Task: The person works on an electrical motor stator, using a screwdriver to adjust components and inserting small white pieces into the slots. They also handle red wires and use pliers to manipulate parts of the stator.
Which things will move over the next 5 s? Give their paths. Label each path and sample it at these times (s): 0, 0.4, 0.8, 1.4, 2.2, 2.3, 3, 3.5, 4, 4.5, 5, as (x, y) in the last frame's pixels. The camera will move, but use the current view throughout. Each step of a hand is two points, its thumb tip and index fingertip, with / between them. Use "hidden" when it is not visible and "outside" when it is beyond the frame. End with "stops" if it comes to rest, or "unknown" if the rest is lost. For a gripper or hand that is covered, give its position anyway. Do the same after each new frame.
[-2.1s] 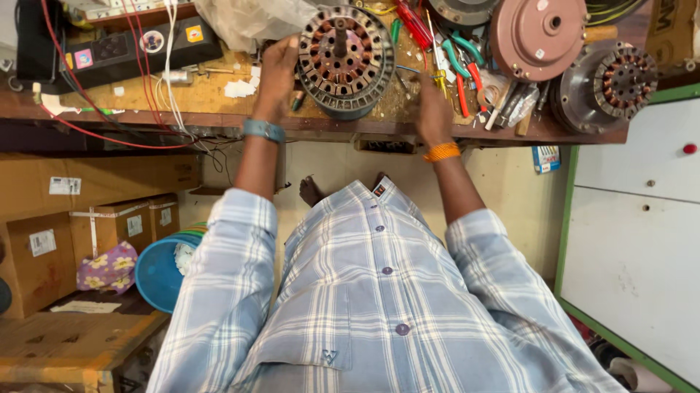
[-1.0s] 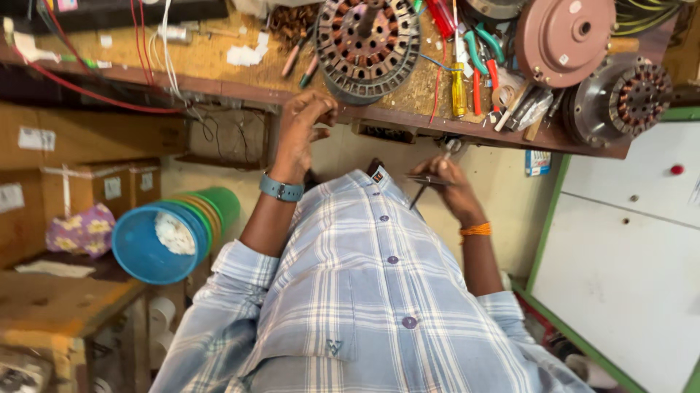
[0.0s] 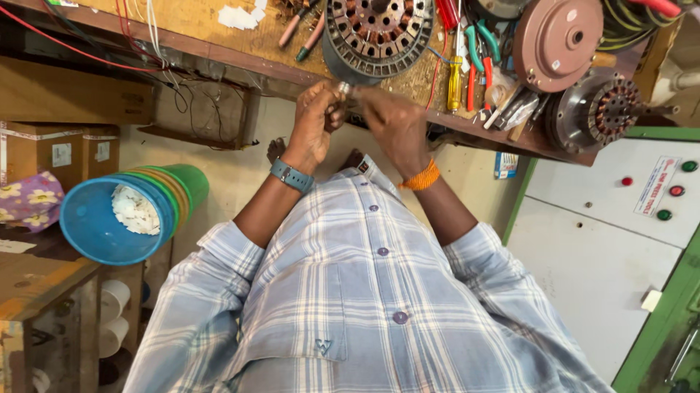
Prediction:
metal scissors: (352, 95) (365, 81) (372, 110) (446, 145) (416, 63) (440, 65) (428, 81) (385, 75) (382, 88) (382, 94) (448, 40)
left hand: (335, 93)/(332, 101) (338, 92)/(336, 105) (341, 96)/(341, 106) (380, 85)/(396, 77) (367, 91)/(379, 96) (357, 86)/(373, 85) (365, 77)/(370, 84) (367, 80)/(371, 89) (365, 82)/(370, 91) (366, 91)/(369, 100) (262, 132)/(266, 134)
right hand: (368, 102)/(365, 88) (377, 98)/(372, 88) (376, 111)/(375, 100) (449, 132)/(444, 131) (417, 76)/(415, 62) (443, 71)/(441, 58) (432, 86)/(430, 75) (397, 81)/(392, 70) (395, 80)/(389, 73) (401, 90)/(399, 82) outside

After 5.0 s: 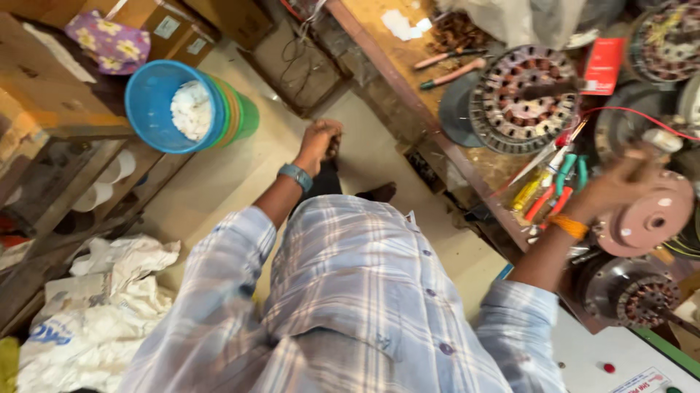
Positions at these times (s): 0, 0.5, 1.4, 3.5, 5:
red test lead wires: (310, 20) outside outside hidden (484, 231)
left hand: (344, 121)/(346, 124) (319, 19)/(305, 1) outside outside (448, 168)/(457, 174)
right hand: (635, 143)/(643, 133) (452, 257)/(448, 258) outside unknown

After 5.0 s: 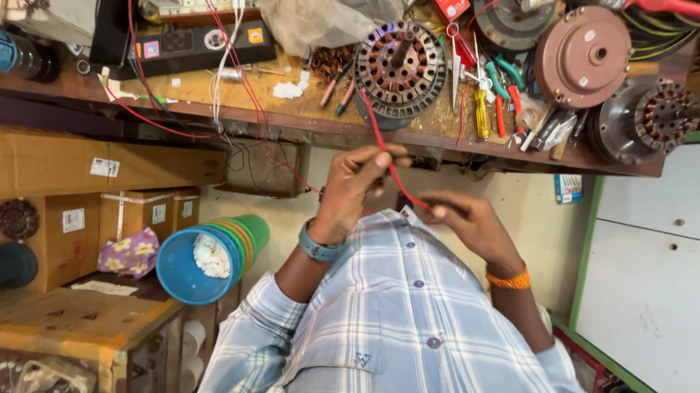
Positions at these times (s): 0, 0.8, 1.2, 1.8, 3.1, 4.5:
red test lead wires: (400, 188) (439, 180) (439, 168) (416, 178) (422, 171) (423, 174)
left hand: (386, 156)/(401, 153) (372, 163)/(375, 155) (374, 158)/(375, 149) stops
right hand: (429, 209)/(422, 198) (521, 137)/(525, 128) (526, 125)/(529, 117) (447, 140)/(440, 131) (456, 108)/(457, 100) (451, 110)/(448, 103)

